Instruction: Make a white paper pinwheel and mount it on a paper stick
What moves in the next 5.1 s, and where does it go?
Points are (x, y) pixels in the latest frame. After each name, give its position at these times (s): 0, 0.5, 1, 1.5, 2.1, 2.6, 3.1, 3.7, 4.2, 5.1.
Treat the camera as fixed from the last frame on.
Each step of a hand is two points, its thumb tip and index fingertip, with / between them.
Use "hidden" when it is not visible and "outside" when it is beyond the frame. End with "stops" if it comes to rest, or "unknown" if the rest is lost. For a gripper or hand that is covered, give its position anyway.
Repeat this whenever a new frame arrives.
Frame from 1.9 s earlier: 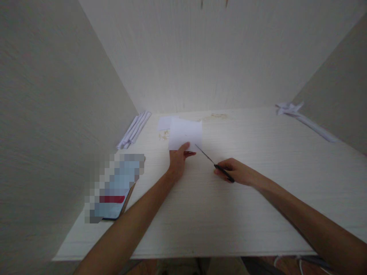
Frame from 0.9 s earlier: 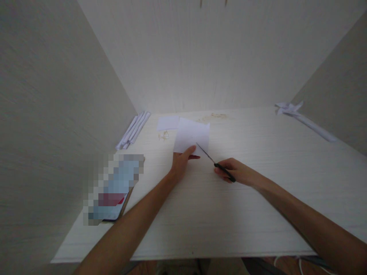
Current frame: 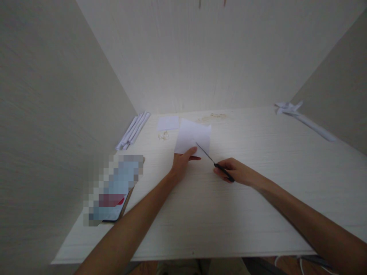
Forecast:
white paper square with diagonal cuts: (193, 138) (194, 139) (194, 139) (193, 140) (195, 137) (193, 140) (180, 136) stops
left hand: (197, 147)/(196, 144) (197, 148)/(196, 143) (197, 148)/(196, 143) (197, 147)/(195, 144) (191, 144)/(191, 143) (197, 149)/(196, 146) (187, 142)/(183, 135) (187, 142)/(187, 139) (189, 142)/(187, 138) (189, 143)/(185, 136)

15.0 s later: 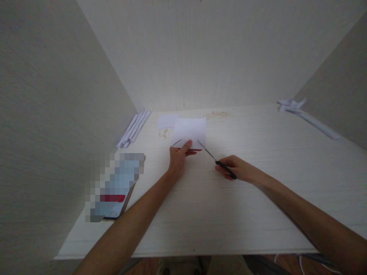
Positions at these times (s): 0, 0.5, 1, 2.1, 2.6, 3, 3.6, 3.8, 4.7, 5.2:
white paper square with diagonal cuts: (189, 134) (191, 134) (193, 135) (192, 135) (192, 136) (192, 135) (195, 137) stops
left hand: (193, 141)/(193, 141) (196, 142)/(196, 142) (197, 143)/(198, 145) (196, 142)/(197, 142) (197, 143)/(196, 141) (197, 143)/(196, 143) (200, 145)/(200, 147) stops

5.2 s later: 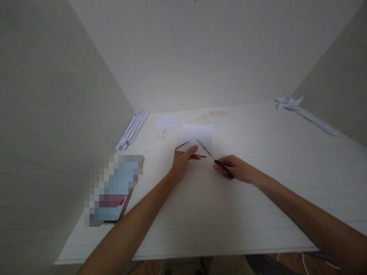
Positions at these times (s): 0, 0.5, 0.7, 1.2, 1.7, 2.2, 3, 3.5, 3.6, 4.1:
white paper square with diagonal cuts: (195, 139) (195, 139) (195, 139) (181, 137) (204, 142) (204, 142) (202, 145) (202, 144) (202, 143) (196, 142)
black-handled scissors: (216, 160) (215, 160) (215, 161) (216, 159) (233, 141) (231, 140) (230, 140) (230, 140) (230, 140) (226, 146)
left hand: (199, 146)/(199, 146) (199, 146)/(198, 146) (198, 146)/(198, 145) (185, 139)/(182, 137) (205, 151)/(203, 150) (202, 150)/(202, 148) (207, 153)/(206, 152) (210, 154)/(207, 153) (209, 152)/(206, 152) (205, 149)/(203, 149)
right hand: (212, 167)/(224, 174) (212, 168)/(224, 175) (212, 168)/(224, 175) (211, 168)/(223, 172) (218, 152)/(223, 152) (217, 152)/(223, 151) (217, 152)/(221, 151) (216, 152)/(220, 152) (216, 153)/(220, 152) (212, 163)/(217, 157)

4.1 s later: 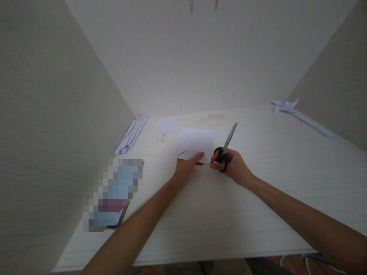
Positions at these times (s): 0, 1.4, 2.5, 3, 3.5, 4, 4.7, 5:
left hand: (204, 152)/(202, 152) (205, 157)/(203, 157) (206, 157)/(203, 164) (205, 157)/(203, 161) (205, 156)/(203, 163) (205, 153)/(204, 153) (204, 153)/(201, 162) (200, 149)/(198, 154)
right hand: (210, 166)/(216, 160) (210, 167)/(216, 161) (210, 164)/(217, 160) (210, 163)/(217, 160) (210, 161)/(216, 159) (208, 158)/(215, 158) (206, 158)/(214, 158) (209, 155)/(214, 158)

